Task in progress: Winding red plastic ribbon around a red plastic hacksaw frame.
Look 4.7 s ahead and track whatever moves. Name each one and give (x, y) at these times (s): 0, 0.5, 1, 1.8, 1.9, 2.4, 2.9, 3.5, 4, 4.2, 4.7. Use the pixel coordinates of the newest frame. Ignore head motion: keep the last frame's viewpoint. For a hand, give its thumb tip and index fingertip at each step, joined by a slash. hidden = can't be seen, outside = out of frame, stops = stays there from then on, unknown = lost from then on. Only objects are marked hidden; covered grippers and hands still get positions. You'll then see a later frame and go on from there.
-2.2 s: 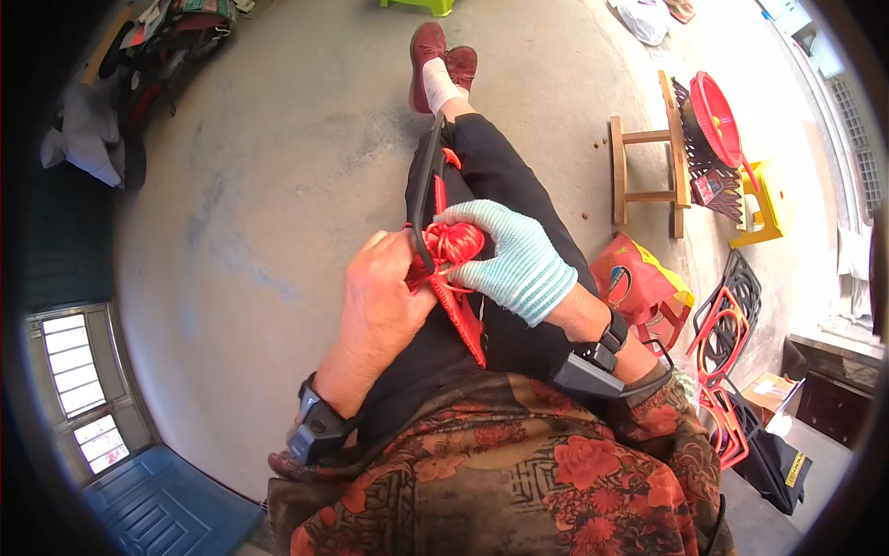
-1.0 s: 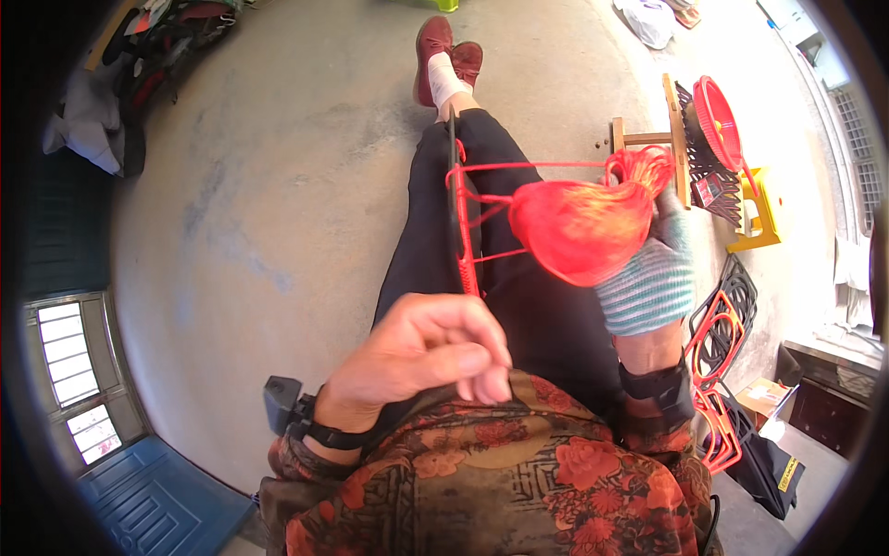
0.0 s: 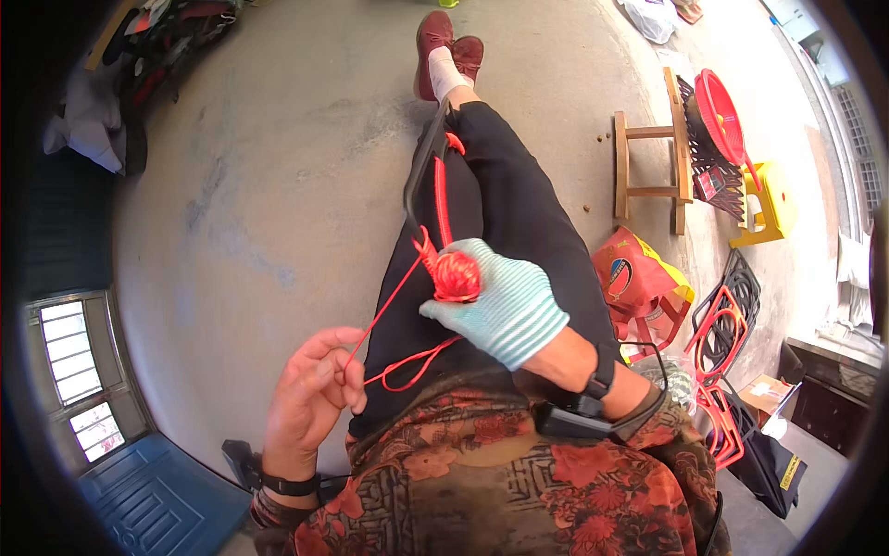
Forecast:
red plastic ribbon bundle: (456, 277) (544, 248) (421, 234) (295, 275) (370, 266) (277, 208) (459, 203) (539, 304) (461, 293) (621, 236) (506, 209)
left hand: (326, 356)/(352, 340) (322, 324)/(349, 282) (419, 243)/(424, 214) (297, 261)/(298, 246) (394, 267)/(384, 249) (288, 229)/(259, 182) (416, 244)/(412, 195) (290, 238)/(358, 227) (374, 333)/(390, 341) (372, 331)/(389, 344) (403, 242)/(405, 196)
right hand: (435, 302)/(456, 262) (518, 259)/(523, 212) (462, 246)/(448, 172) (501, 374)/(486, 365) (501, 386)/(488, 374) (524, 192)/(513, 174) (478, 203)/(474, 175) (504, 326)/(498, 283) (452, 278)/(462, 257) (660, 170)/(635, 170) (516, 227)/(522, 195)

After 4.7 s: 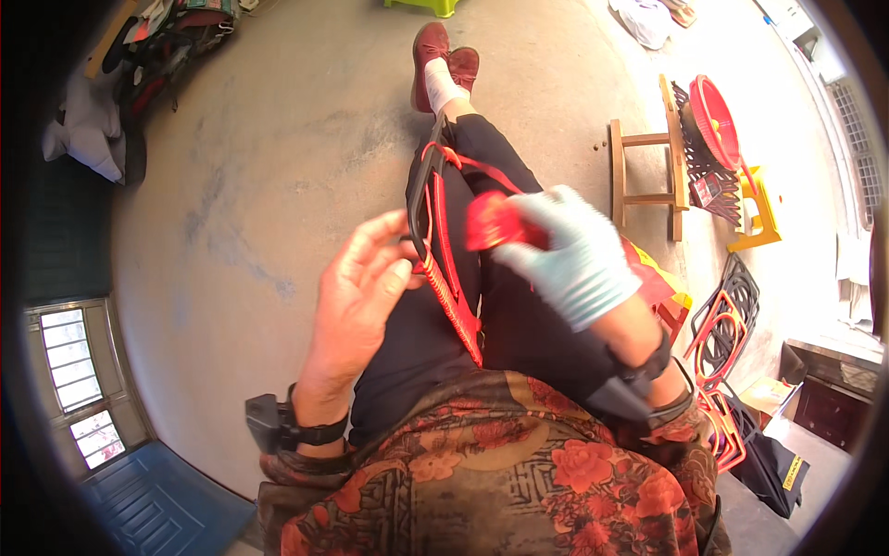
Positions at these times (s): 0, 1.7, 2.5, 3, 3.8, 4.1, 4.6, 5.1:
red plastic ribbon bundle: (503, 224) (292, 227) (521, 172) (562, 302) (585, 228) (467, 239) (295, 214) (281, 292)
left hand: (402, 258)/(404, 212) (323, 235)/(310, 201) (388, 260)/(385, 219) (248, 274)/(318, 255) (327, 281)/(365, 234) (424, 263)/(429, 231) (224, 204)/(266, 178) (281, 264)/(286, 243)
right hand: (513, 241)/(519, 210) (552, 132)/(537, 121) (572, 147)/(544, 136) (528, 331)/(525, 309) (559, 233)/(564, 192) (498, 242)/(499, 215) (467, 223)/(511, 115) (586, 255)/(541, 258)

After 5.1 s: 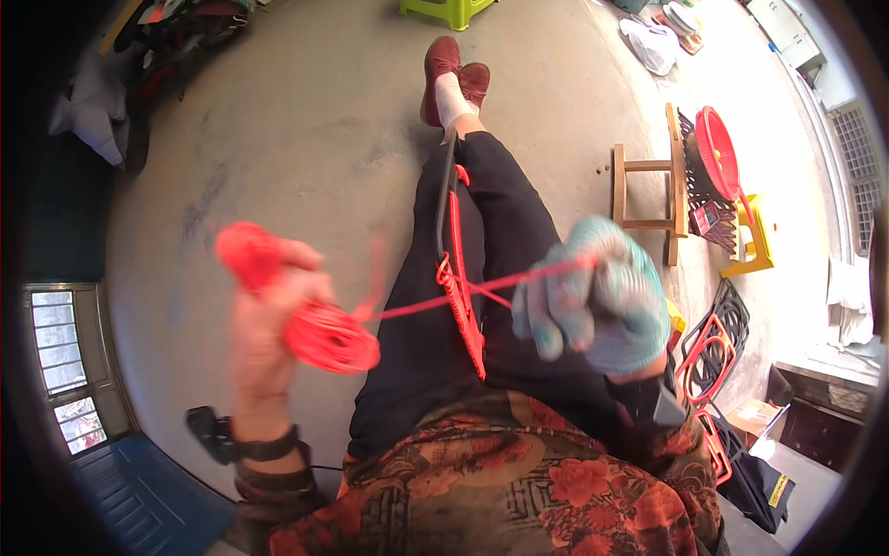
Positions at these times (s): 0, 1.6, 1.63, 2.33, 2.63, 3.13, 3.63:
red plastic ribbon bundle: (294, 303) (612, 381) (581, 347) (579, 284) (600, 222) (432, 244) (216, 252)
left hand: (297, 275)/(301, 253) (309, 269)/(407, 251) (297, 270)/(385, 253) (339, 397)/(355, 414) (338, 275)/(379, 229) (417, 257)/(425, 234) (168, 226)/(208, 186)
right hand: (610, 286)/(568, 287) (593, 365)/(549, 336) (546, 350)/(526, 319) (593, 225)/(557, 237) (601, 211)/(592, 177) (466, 267)/(459, 201) (471, 240)/(492, 138)

